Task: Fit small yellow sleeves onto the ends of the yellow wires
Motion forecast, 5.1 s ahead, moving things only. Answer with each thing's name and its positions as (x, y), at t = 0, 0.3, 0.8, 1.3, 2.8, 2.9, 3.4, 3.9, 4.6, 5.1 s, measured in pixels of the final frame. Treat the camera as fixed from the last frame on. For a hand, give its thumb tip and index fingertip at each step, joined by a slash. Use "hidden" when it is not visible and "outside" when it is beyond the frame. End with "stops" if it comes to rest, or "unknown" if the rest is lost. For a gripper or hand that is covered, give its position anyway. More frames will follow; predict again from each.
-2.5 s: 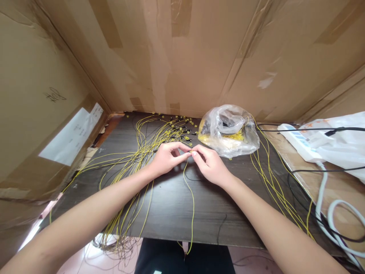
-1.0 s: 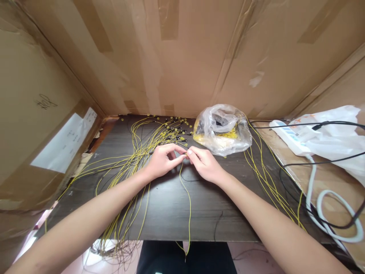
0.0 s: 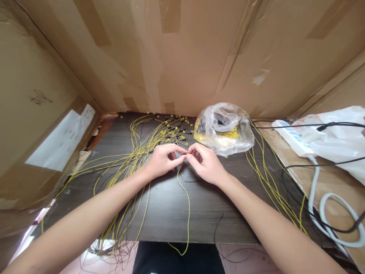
yellow wire with black end: (189, 205) (188, 203) (187, 204) (189, 205) (185, 198) (185, 198) (186, 196) (187, 198) stops

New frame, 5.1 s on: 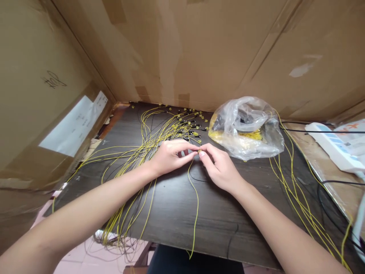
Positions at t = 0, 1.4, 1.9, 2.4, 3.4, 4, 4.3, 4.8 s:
yellow wire with black end: (198, 204) (351, 88) outside hidden hidden hidden hidden hidden
yellow wire with black end: hidden hidden hidden hidden (194, 138) (201, 139) (199, 153) (190, 146)
left hand: (196, 153)/(200, 150) (162, 64)/(161, 64) (319, 65)/(302, 60) (182, 129)/(182, 133) (185, 146)/(189, 136) (182, 145)/(183, 145) (183, 148)/(183, 146) (180, 144)/(181, 144)

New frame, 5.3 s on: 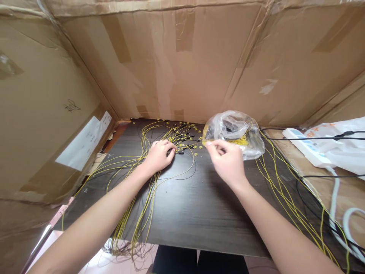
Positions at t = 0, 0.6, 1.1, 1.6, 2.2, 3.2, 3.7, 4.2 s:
yellow wire with black end: (191, 146) (267, 96) (245, 158) outside (199, 175) (187, 209) (186, 210) (181, 211)
left hand: (174, 150)/(176, 151) (173, 151)/(176, 151) (165, 146)/(168, 144) (170, 143)/(172, 139) (192, 171)/(191, 175) (188, 159)/(189, 155) stops
right hand: (209, 143)/(207, 150) (354, 61)/(330, 64) unknown

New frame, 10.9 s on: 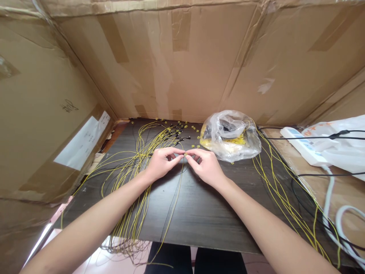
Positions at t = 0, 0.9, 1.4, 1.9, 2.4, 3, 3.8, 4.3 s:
right hand: (187, 156)/(183, 156) (188, 157)/(185, 157) (188, 157)/(184, 156) (187, 157)/(183, 157) (187, 157)/(183, 157) (187, 156)/(184, 158) (186, 155)/(188, 163) (187, 155)/(187, 161)

